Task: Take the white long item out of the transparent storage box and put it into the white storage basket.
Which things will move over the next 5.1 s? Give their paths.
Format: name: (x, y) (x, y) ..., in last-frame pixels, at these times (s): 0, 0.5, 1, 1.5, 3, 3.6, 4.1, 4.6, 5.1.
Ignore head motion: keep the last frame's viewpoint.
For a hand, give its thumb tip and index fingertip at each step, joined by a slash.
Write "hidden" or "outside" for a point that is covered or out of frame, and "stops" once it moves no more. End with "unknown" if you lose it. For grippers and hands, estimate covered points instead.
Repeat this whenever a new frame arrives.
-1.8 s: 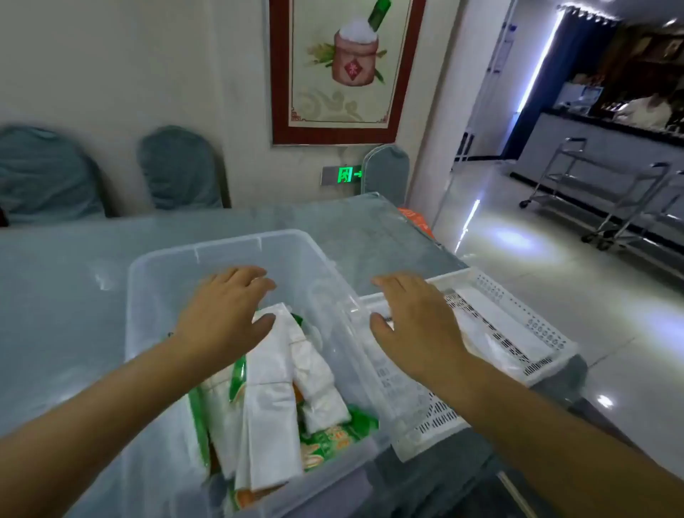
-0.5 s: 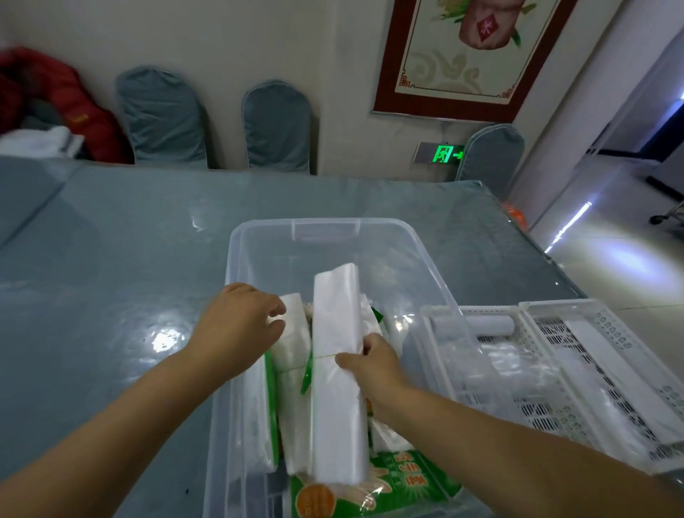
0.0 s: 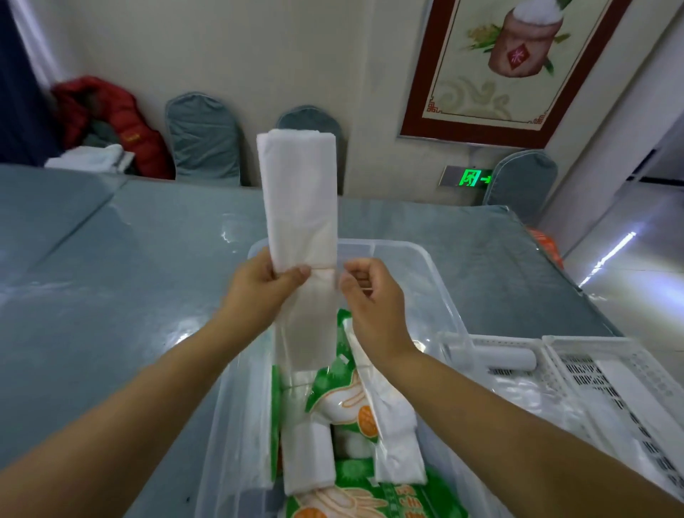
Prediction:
banded bundle of white plastic bags: (302, 254) (279, 252) (276, 253) (286, 264) outside outside outside outside (680, 419)
banded bundle of white plastic bags: (306, 427) (306, 427) (302, 412) (371, 342) outside outside outside outside (673, 425)
loose folded white plastic bags: (641, 406) (641, 406) (641, 406) (641, 406) (641, 406) (641, 406) (624, 429) (602, 400) (607, 404)
left hand: (307, 266)/(306, 257) (279, 257)/(274, 246) (278, 258)/(269, 246) (290, 262)/(286, 249) outside (675, 439)/outside outside/(664, 416) (659, 390)/(660, 384) (649, 391)/(656, 384)
right hand: (342, 276)/(343, 270) (341, 375)/(341, 381) (295, 386)/(313, 387) (375, 331)/(387, 338) outside outside outside outside (683, 404)/(678, 390)

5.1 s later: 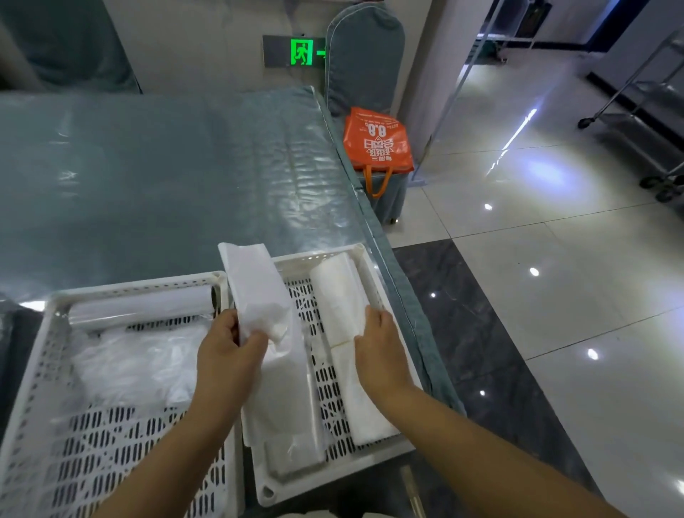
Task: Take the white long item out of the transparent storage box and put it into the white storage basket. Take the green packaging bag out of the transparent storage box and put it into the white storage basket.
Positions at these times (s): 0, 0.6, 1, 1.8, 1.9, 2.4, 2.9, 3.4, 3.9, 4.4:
banded bundle of white plastic bags: (348, 344) (355, 338) (372, 344) hidden hidden hidden hidden hidden hidden hidden
loose folded white plastic bags: (274, 342) (288, 338) (327, 329) (374, 344) (375, 343) (376, 342) (141, 430) stops
left hand: (263, 333)/(262, 325) (278, 330)/(277, 325) (319, 324)/(320, 318) (361, 343)/(350, 327) (360, 344)/(341, 323) (365, 353)/(343, 317) (247, 380)/(244, 360) outside unknown
right hand: (355, 326)/(362, 308) (343, 354)/(335, 313) (402, 324)/(398, 307) (407, 340)/(398, 326) (401, 341)/(391, 328) (385, 334)/(372, 326) (312, 313)/(290, 302) (53, 411)/(20, 399) outside outside

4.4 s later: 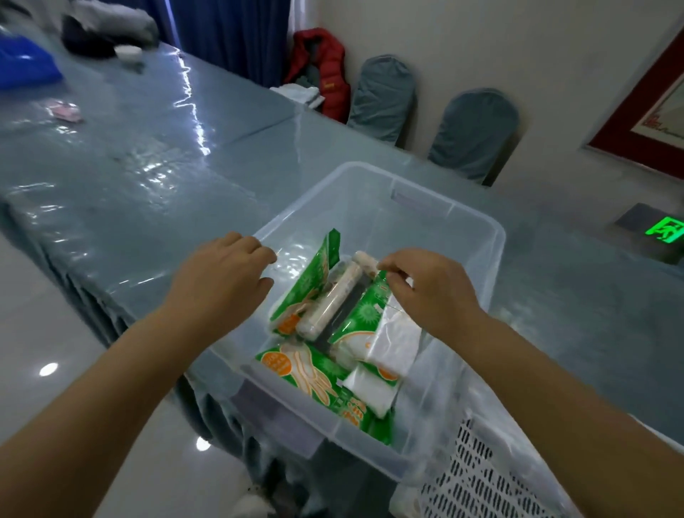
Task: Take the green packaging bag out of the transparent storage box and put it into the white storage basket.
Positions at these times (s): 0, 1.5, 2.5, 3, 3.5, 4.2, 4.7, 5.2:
green disposable glove packet: (308, 284) (390, 211) (388, 209) (416, 176) (480, 190) (598, 326) (662, 412) (676, 398)
green disposable glove packet: (361, 323) (364, 330) (391, 269) (443, 179) (522, 227) (664, 377) (683, 426) outside
clear cling film roll: (534, 390) (534, 390) (534, 390) (534, 390) (534, 390) (534, 390) (541, 394) (555, 381)
left hand: (263, 280)/(267, 261) (328, 193)/(328, 193) (329, 190)/(325, 193) (381, 184)/(393, 186) (467, 249)/(477, 215) (667, 392)/(664, 388) (537, 392)/(540, 375) (542, 393)/(558, 374)
right hand: (392, 270)/(380, 266) (351, 278)/(354, 285) (397, 246)/(393, 251) (400, 191)/(395, 194) (526, 244)/(567, 219) outside outside outside

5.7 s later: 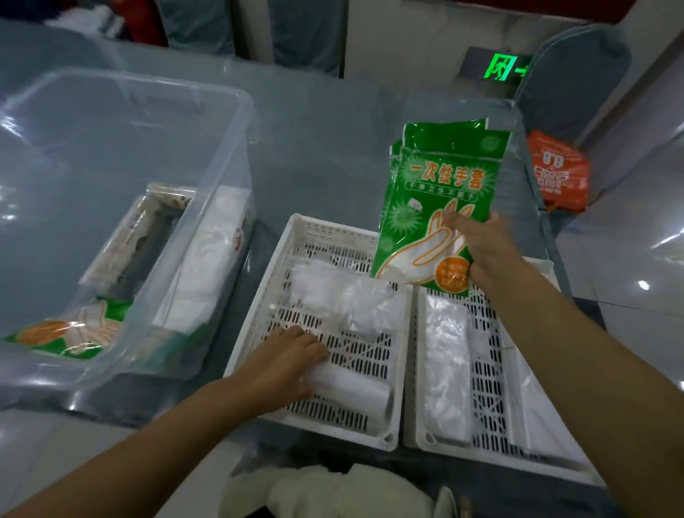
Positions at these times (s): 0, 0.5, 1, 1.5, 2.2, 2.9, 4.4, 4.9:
green disposable glove packet: (430, 205) (435, 211) (442, 222) (356, 222) (328, 243) (341, 233) hidden (343, 224)
green disposable glove packet: (439, 211) (443, 217) (446, 225) (357, 229) (336, 263) (346, 253) hidden (336, 249)
clear cling film roll: (333, 385) (320, 388) stops
loose clear plastic gloves: (344, 297) (348, 298) (350, 291) (335, 344) stops
left hand: (319, 389)/(330, 359) (341, 332)/(349, 299) (334, 297)/(342, 288) (314, 357)/(318, 337) (322, 282)/(333, 234) (328, 281)/(335, 229) outside/(10, 158) outside/(6, 183)
right hand: (436, 215)/(449, 204) (441, 219)/(453, 209) (450, 228)/(460, 218) (367, 230)/(367, 214) (339, 255)/(334, 217) (384, 214)/(379, 211) (125, 203)/(124, 202) (144, 257)/(137, 252)

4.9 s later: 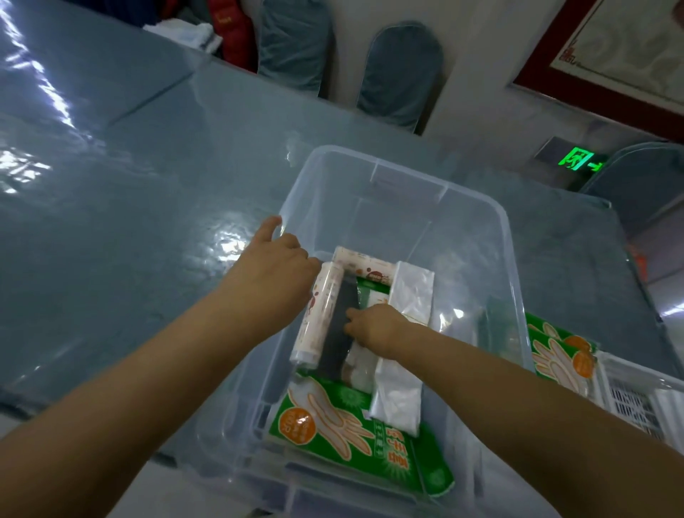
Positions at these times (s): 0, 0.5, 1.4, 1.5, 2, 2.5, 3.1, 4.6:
green disposable glove packet: (366, 340) (377, 280) (592, 287) (631, 296) (573, 382) (545, 385) (535, 382) (554, 398)
loose clear plastic gloves: (527, 453) (527, 453) (527, 453) (527, 453) (527, 453) (527, 453) (527, 453) (551, 374)
left hand: (308, 287)/(307, 272) (326, 277)/(339, 236) outside outside (568, 332)/(561, 326) (537, 402)/(548, 366) (519, 395)/(543, 362) (544, 410)/(547, 391)
right hand: (363, 340)/(348, 331) (401, 283)/(395, 288) (659, 299)/(668, 306) outside (625, 373)/(614, 366) (577, 369)/(570, 365) (577, 344)/(577, 346) (596, 374)/(589, 368)

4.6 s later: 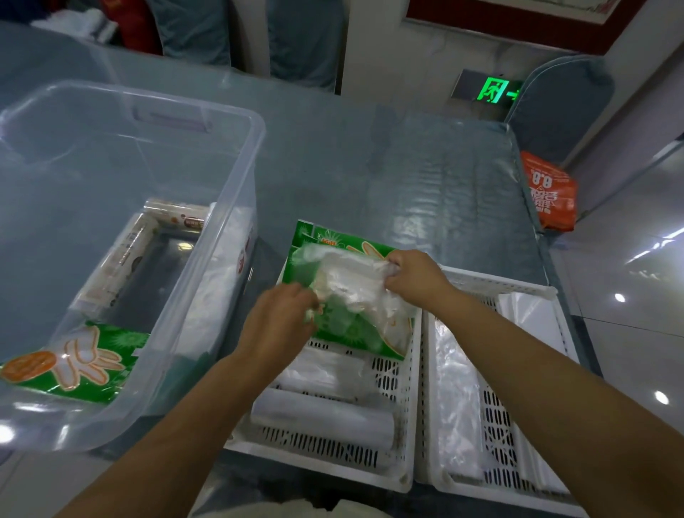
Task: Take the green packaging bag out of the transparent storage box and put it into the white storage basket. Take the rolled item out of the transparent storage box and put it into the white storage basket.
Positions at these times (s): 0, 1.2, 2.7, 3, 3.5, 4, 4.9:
loose clear plastic gloves: (351, 288) (361, 295) (359, 279) (314, 261) stops
white roll with printed wrapper: (114, 265) (114, 265) (114, 265) (114, 265) (114, 265) (107, 262) (132, 99)
left hand: (312, 320)/(317, 301) (350, 275)/(352, 242) (348, 273)/(350, 241) (256, 242)/(260, 203) outside outside (131, 210)/(146, 199)
right hand: (389, 280)/(384, 275) (378, 301)/(377, 270) (386, 261)/(376, 247) (300, 213)/(283, 203) (47, 239)/(49, 241) (70, 262)/(113, 261) (107, 142)/(139, 111)

